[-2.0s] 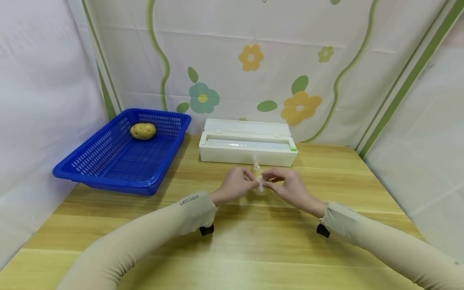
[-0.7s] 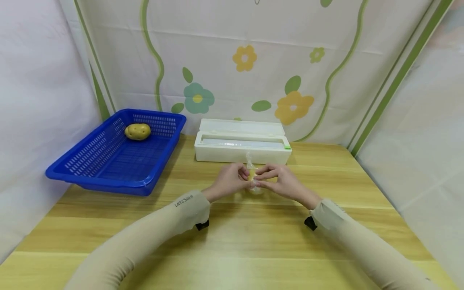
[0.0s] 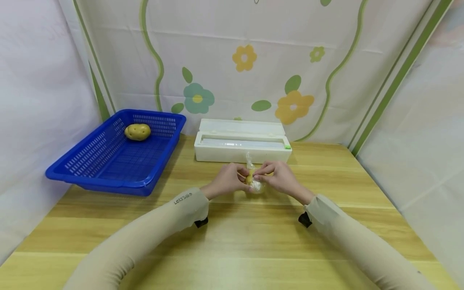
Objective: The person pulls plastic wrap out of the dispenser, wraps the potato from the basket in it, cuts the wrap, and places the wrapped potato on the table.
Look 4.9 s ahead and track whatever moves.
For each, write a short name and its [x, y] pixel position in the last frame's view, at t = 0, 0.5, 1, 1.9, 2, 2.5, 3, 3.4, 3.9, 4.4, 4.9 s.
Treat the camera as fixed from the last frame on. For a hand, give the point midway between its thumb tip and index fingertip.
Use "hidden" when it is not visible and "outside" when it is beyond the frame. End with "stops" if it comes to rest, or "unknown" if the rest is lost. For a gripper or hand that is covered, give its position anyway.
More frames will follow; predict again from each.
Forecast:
potato wrapped in plastic film: [253, 179] [253, 179] [253, 179] [255, 183] [258, 184] stops
left hand: [252, 184] [250, 184] [252, 183] [247, 179] [248, 178] [252, 183] [253, 186] [252, 196] [257, 191] [260, 192] [260, 194]

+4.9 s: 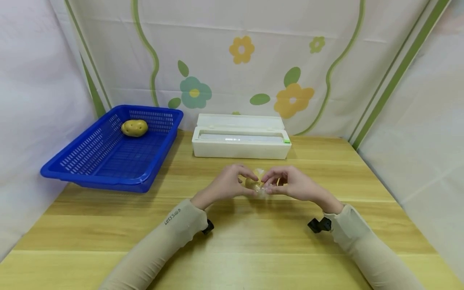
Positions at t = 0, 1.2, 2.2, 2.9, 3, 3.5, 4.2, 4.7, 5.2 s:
left hand: [258, 191] [256, 180] [259, 184] [256, 181] [256, 181] [260, 182] stops

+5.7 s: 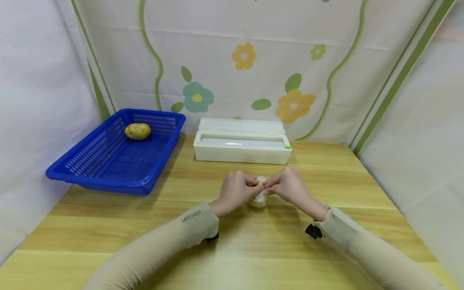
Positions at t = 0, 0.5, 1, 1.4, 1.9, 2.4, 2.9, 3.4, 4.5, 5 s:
left hand: [262, 186] [252, 189] [251, 191] [255, 192] [255, 192] [255, 188] [254, 187] [250, 188] [255, 190] [254, 193]
right hand: [263, 192] [269, 195] [275, 193] [269, 197] [268, 194] [264, 194] [262, 193] [261, 193] [258, 192] [257, 192]

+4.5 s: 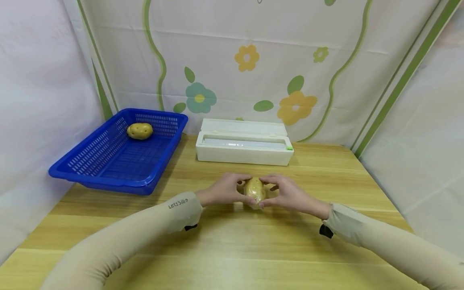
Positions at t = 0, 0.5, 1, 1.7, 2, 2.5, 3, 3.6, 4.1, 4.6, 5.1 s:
potato wrapped in plastic film: [254, 192] [253, 192] [253, 192] [252, 191] [252, 190] [252, 192] [251, 192] [282, 165] [308, 157] [303, 158] [303, 160]
left hand: [257, 191] [256, 194] [256, 192] [253, 190] [254, 190] [247, 184] [237, 183] [232, 180] [231, 175] [237, 171] [237, 171]
right hand: [260, 193] [259, 193] [257, 192] [257, 192] [257, 191] [256, 191] [253, 192] [287, 169] [312, 157] [309, 158] [308, 159]

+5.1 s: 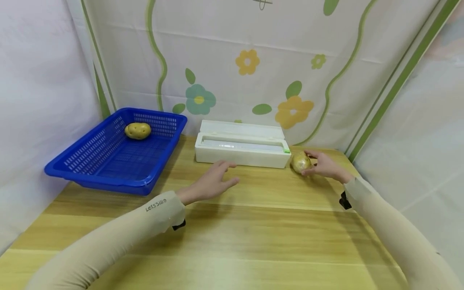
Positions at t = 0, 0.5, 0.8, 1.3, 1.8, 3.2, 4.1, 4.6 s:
sheet of clear plastic wrap: hidden [243, 148] [243, 148] [243, 146] [244, 146] [246, 136] [248, 127] [249, 123]
left hand: [237, 172] [215, 152] [209, 144] [207, 143] [210, 143] [207, 124] [205, 104] [204, 94]
right hand: [305, 162] [287, 146] [281, 147] [280, 150] [279, 150] [287, 132] [298, 113] [302, 104]

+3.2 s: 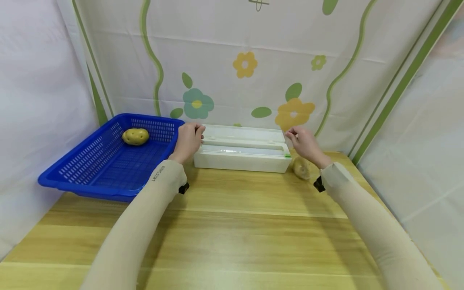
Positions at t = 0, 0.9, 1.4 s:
sheet of clear plastic wrap: [244, 141] [245, 132] [245, 127]
left hand: [203, 129] [201, 108] [199, 98]
right hand: [287, 136] [298, 116] [301, 107]

